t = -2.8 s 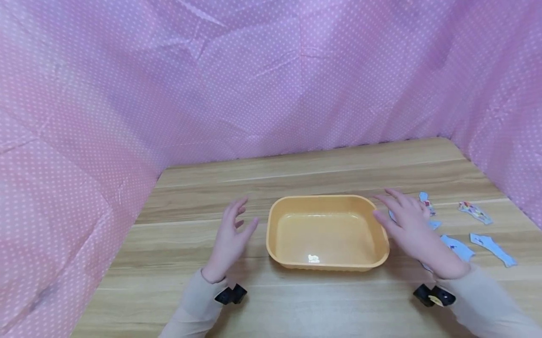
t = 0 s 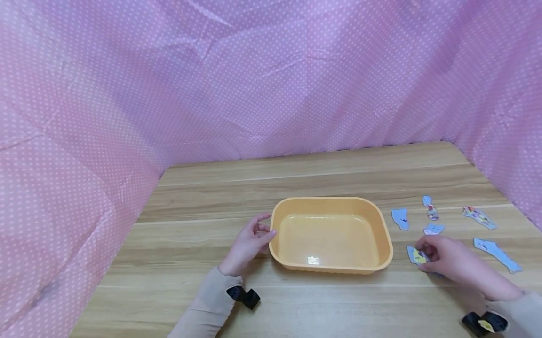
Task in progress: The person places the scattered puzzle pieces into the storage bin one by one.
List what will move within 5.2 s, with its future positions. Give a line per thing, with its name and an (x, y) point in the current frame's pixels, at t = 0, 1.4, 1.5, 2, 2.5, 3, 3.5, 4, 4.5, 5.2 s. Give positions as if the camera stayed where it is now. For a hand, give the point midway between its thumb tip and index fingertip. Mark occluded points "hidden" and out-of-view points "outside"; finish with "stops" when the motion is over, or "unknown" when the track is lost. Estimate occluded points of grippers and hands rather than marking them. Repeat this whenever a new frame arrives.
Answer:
blue puzzle piece with yellow and purple picture: (422, 259) (418, 241) (417, 237) (388, 218) (348, 201) (311, 192) (292, 198) (288, 215) (291, 222) (290, 232)
right hand: (419, 261) (415, 233) (412, 226) (385, 208) (348, 191) (312, 185) (294, 191) (287, 210) (285, 214) (288, 225)

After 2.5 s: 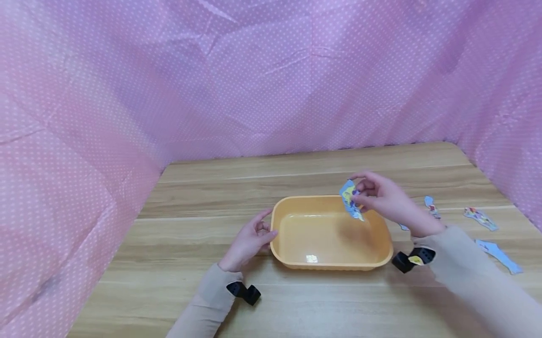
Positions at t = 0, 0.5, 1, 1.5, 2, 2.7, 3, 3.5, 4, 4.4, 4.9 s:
blue puzzle piece with yellow and purple picture: (351, 200) (314, 191) (294, 196) (290, 213) (293, 220) (292, 230) stops
right hand: (350, 190) (315, 183) (296, 190) (289, 208) (286, 212) (290, 223) (291, 222) (291, 222) (291, 227) (290, 226) (288, 218)

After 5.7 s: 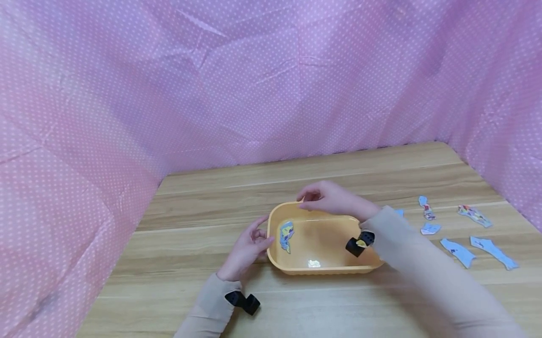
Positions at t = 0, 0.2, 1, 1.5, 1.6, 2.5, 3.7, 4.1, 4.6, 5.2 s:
broad light blue puzzle piece with dark spot: (400, 214) (400, 214) (400, 214) (400, 214) (400, 214) (396, 218) (393, 215) stops
right hand: (297, 207) (309, 206) (370, 201) (390, 212) (391, 213) (394, 220) (391, 219) (392, 218) (392, 214) (389, 211)

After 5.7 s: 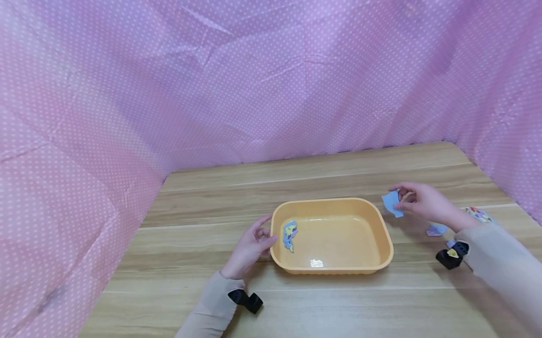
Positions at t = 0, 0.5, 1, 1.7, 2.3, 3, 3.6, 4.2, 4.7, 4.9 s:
broad light blue puzzle piece with dark spot: (392, 203) (390, 198) (370, 199) (330, 194) (314, 204) (304, 211) (305, 220) (306, 225) stops
right hand: (394, 201) (391, 195) (370, 196) (330, 193) (314, 202) (303, 211) (304, 222) (305, 226) stops

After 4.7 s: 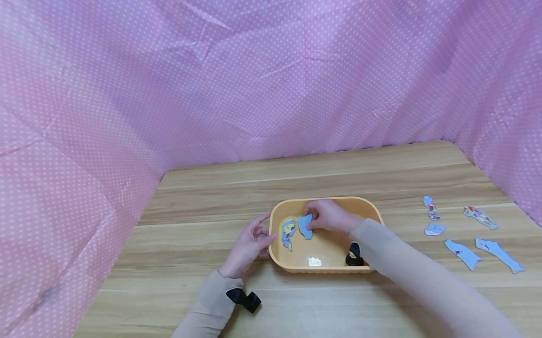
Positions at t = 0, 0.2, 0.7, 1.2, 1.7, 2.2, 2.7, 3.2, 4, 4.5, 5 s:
right hand: (304, 225) (304, 225) (304, 226) (304, 225) (302, 220) (303, 208) (320, 203) (348, 214) (404, 215) (425, 218) (430, 223)

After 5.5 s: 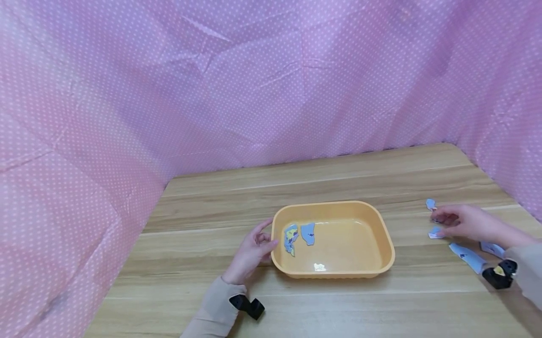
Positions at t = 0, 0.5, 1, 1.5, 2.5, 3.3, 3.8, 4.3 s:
small light blue and pink puzzle piece: (436, 233) (436, 232) (435, 231) (435, 230) (441, 231) (427, 225) (417, 225) (395, 213)
right hand: (435, 229) (433, 232) (432, 233) (434, 236) (439, 234) (420, 225) (410, 219) (389, 206)

